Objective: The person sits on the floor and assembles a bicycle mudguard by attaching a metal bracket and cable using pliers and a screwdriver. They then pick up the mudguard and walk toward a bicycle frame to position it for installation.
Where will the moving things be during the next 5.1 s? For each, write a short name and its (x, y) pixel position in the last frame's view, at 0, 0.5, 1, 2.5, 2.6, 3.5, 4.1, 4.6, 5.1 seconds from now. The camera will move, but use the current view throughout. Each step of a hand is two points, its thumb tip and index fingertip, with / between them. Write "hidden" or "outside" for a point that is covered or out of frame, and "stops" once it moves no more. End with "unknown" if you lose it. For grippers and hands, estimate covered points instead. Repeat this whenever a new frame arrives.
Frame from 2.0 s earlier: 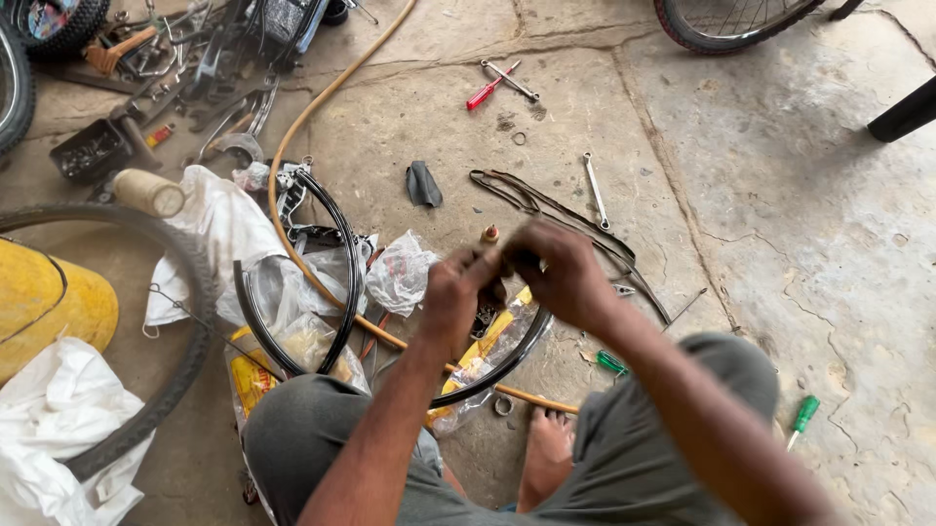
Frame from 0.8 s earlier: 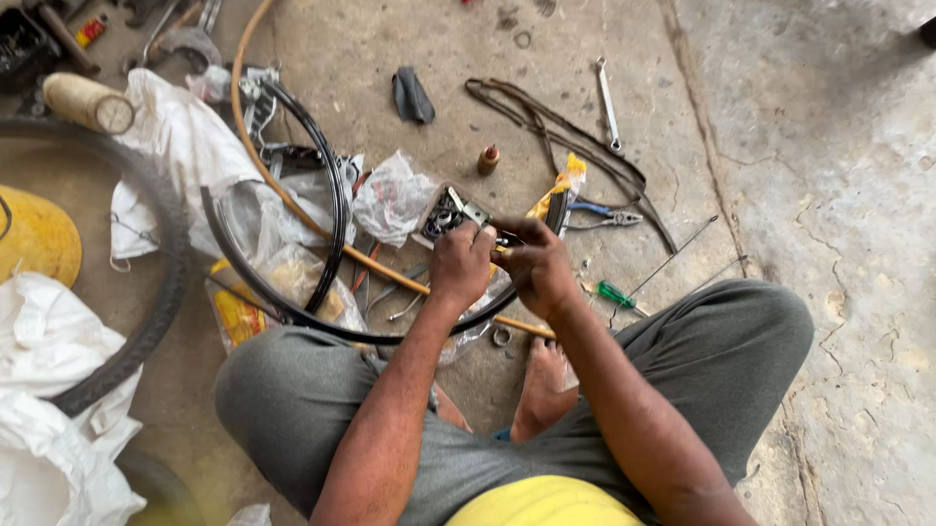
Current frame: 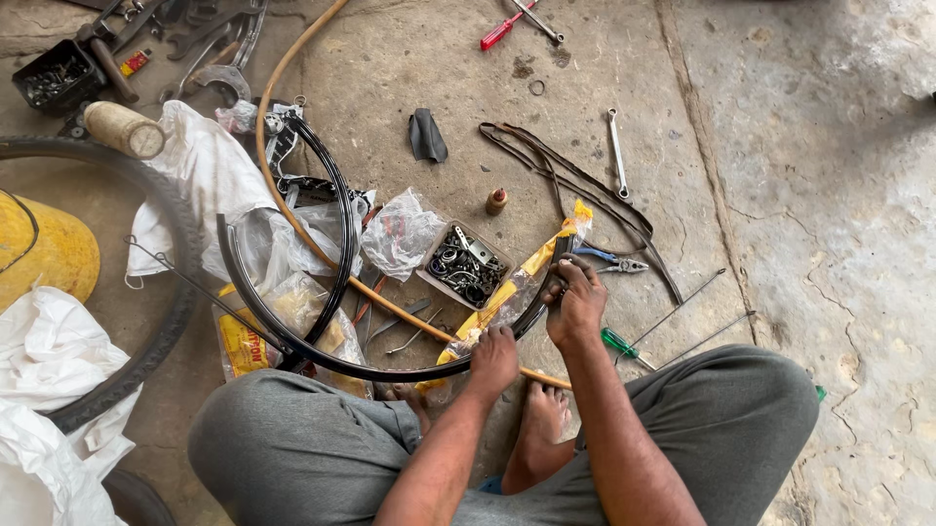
black curved bicycle mudguard: (412, 376) (376, 373) (421, 345) (465, 322) (454, 327) (387, 428) (381, 441) (386, 421) (371, 428)
wire mudguard stay with looped ends: (676, 324) (676, 324) (676, 324) (676, 324) (676, 324) (676, 324) (676, 324) (705, 293) (731, 191)
small metal bolt: (545, 259) (611, 224) (523, 241) (699, 161) hidden hidden hidden hidden hidden
left hand: (507, 352)/(500, 334) (478, 340)/(466, 334) (449, 366)/(443, 338) (572, 266)/(570, 241) (572, 268)/(562, 250) (510, 353)/(494, 324) (508, 349)/(491, 325) stops
right hand: (563, 264)/(569, 256) (615, 221)/(615, 220) (538, 253)/(533, 237) (750, 148)/(721, 161) (719, 159)/(691, 179) (544, 288)/(548, 305) (626, 288)/(625, 286) (686, 350)/(701, 355) (648, 286)/(647, 286)

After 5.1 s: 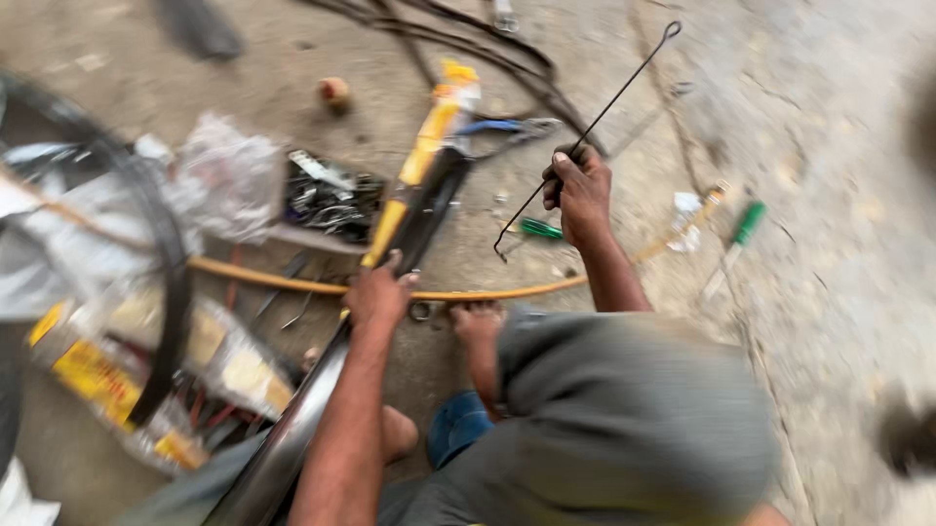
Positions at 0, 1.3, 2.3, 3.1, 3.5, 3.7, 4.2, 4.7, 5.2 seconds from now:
black curved bicycle mudguard: (304, 409) (310, 432) (327, 418) (349, 437) (354, 399) (342, 413) (259, 443) (221, 299) (220, 375)
wire mudguard stay with looped ends: (582, 140) (432, 174) (438, 252) (414, 154) (353, 130) (364, 154) (377, 157) (394, 174) (411, 239)
left hand: (414, 280)/(397, 255) (420, 277)/(398, 250) (431, 228)/(419, 229) (430, 215)/(430, 226) (428, 212)/(430, 215) (424, 212)/(424, 217) (347, 211)/(316, 205) (394, 256)/(367, 248) (394, 301)/(385, 293)
right hand: (559, 158)/(559, 159) (398, 195)/(403, 189) (432, 238)/(432, 230) (469, 200)/(473, 174) (423, 139)/(427, 131) (440, 152)/(449, 150) (439, 153)/(447, 150) (451, 158)/(459, 155) (450, 215)/(456, 208)

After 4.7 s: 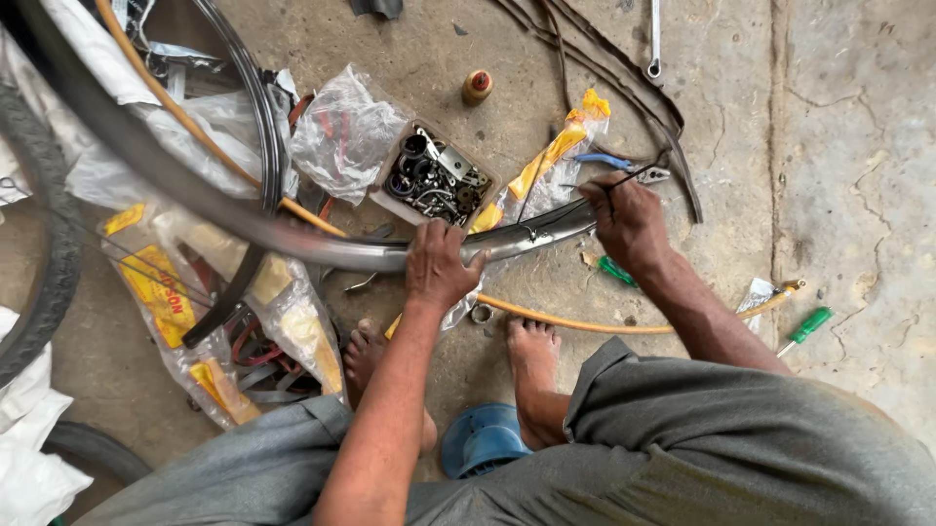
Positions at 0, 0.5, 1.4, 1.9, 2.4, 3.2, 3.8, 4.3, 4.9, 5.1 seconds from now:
black curved bicycle mudguard: (314, 248) (288, 321) (306, 390) (319, 390) (337, 433) (349, 409) (361, 397) (367, 407) (377, 414) (380, 410)
wire mudguard stay with looped ends: (592, 197) (574, 238) (593, 227) (584, 228) (572, 243) (550, 227) (552, 258) (534, 320) (538, 345) (540, 362)
small plastic box of nuts and brackets: (433, 178) (433, 178) (433, 178) (433, 178) (433, 178) (433, 178) (433, 178) (427, 176) (428, 182) (427, 201)
left hand: (478, 256)/(456, 241) (455, 297)/(448, 286) (449, 293)/(439, 279) (457, 301)/(446, 290) (492, 289)/(461, 247) (498, 279)/(465, 245) (496, 243)/(490, 243) (496, 257)/(492, 255) (498, 264)/(496, 259) (501, 270)/(490, 242)
right hand: (583, 184)/(590, 183) (566, 238)/(572, 233) (586, 229)/(586, 225) (570, 230)/(577, 229) (561, 253)/(564, 248) (547, 230)/(552, 227) (549, 268)/(544, 254) (475, 201)/(470, 190) (460, 227)/(460, 208) (445, 256)/(426, 238)

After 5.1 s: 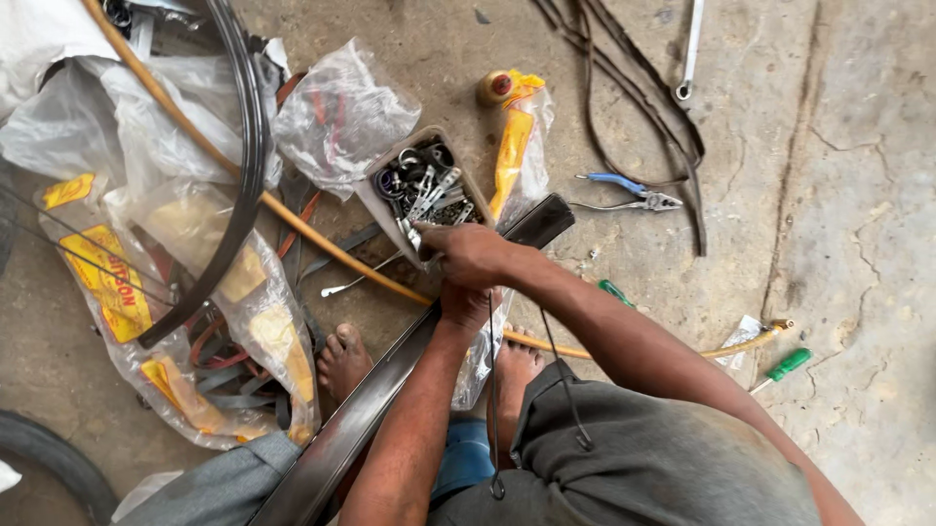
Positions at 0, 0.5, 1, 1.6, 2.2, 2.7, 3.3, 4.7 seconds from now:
black curved bicycle mudguard: (355, 412) (344, 428) (348, 424) (350, 429) (349, 434) (347, 428) (349, 433) (348, 420)
wire mudguard stay with looped ends: (526, 373) (531, 350) (535, 349) (539, 352) (540, 356) (541, 357) (539, 354) (566, 237)
left hand: (495, 271)/(487, 241) (495, 264)/(490, 262) (495, 264)/(491, 262) (496, 264)/(491, 262) (496, 266)/(492, 262) (494, 261)/(490, 257) (496, 265)/(491, 259) (497, 236)/(494, 233)
right hand: (441, 260)/(422, 237) (452, 185)/(434, 177) (445, 212)/(416, 203) (439, 156)/(456, 162) (452, 184)/(458, 182) (454, 209)/(448, 205) (457, 213)/(467, 210) (548, 221)/(546, 220)

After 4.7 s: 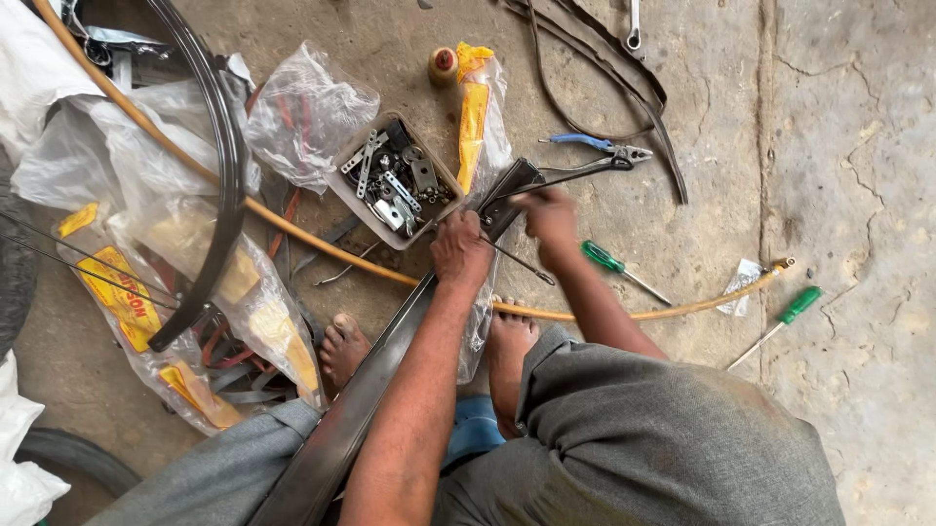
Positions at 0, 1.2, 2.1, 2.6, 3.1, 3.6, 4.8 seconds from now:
wire mudguard stay with looped ends: (541, 212) (544, 198) (545, 203) (543, 209) (538, 209) (539, 209) (546, 181)
right hand: (521, 199)/(521, 199) (492, 237)/(493, 226) (496, 238)/(490, 220) (484, 228)/(488, 210) (483, 224)/(487, 214) (488, 228)/(493, 222) (516, 239)/(494, 214)

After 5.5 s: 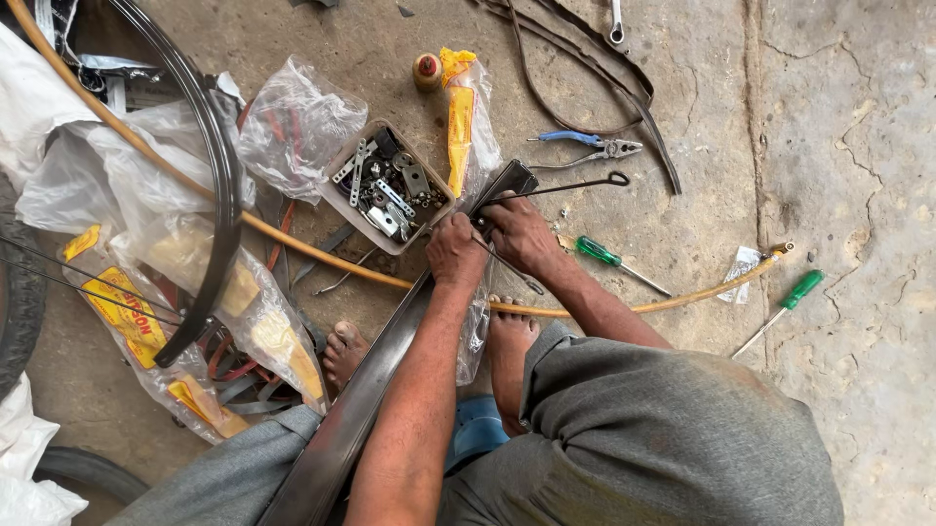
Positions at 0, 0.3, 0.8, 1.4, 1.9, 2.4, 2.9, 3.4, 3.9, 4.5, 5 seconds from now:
black curved bicycle mudguard: (358, 402) (356, 402) (358, 400) (355, 404) (349, 405) (355, 403) (351, 401) (235, 297) hidden (382, 400) (357, 359)
wire mudguard stay with looped ends: (541, 212) (542, 213) (527, 195) (497, 194) (526, 196) (557, 216) (545, 187) outside (653, 134) (679, 335) (581, 347)
left hand: (467, 223)/(464, 226) (470, 227)/(464, 228) (465, 226)/(462, 227) (473, 239)/(454, 234) (483, 263)/(445, 243) (486, 268)/(450, 237) (477, 276)/(448, 235) (616, 239)/(602, 162) unknown
right hand: (494, 228)/(486, 217) (485, 233)/(489, 224) (477, 226)/(484, 214) (476, 224)/(486, 213) (495, 227)/(501, 219) (489, 219)/(499, 215) (496, 222)/(503, 214) (731, 147)/(732, 105) unknown

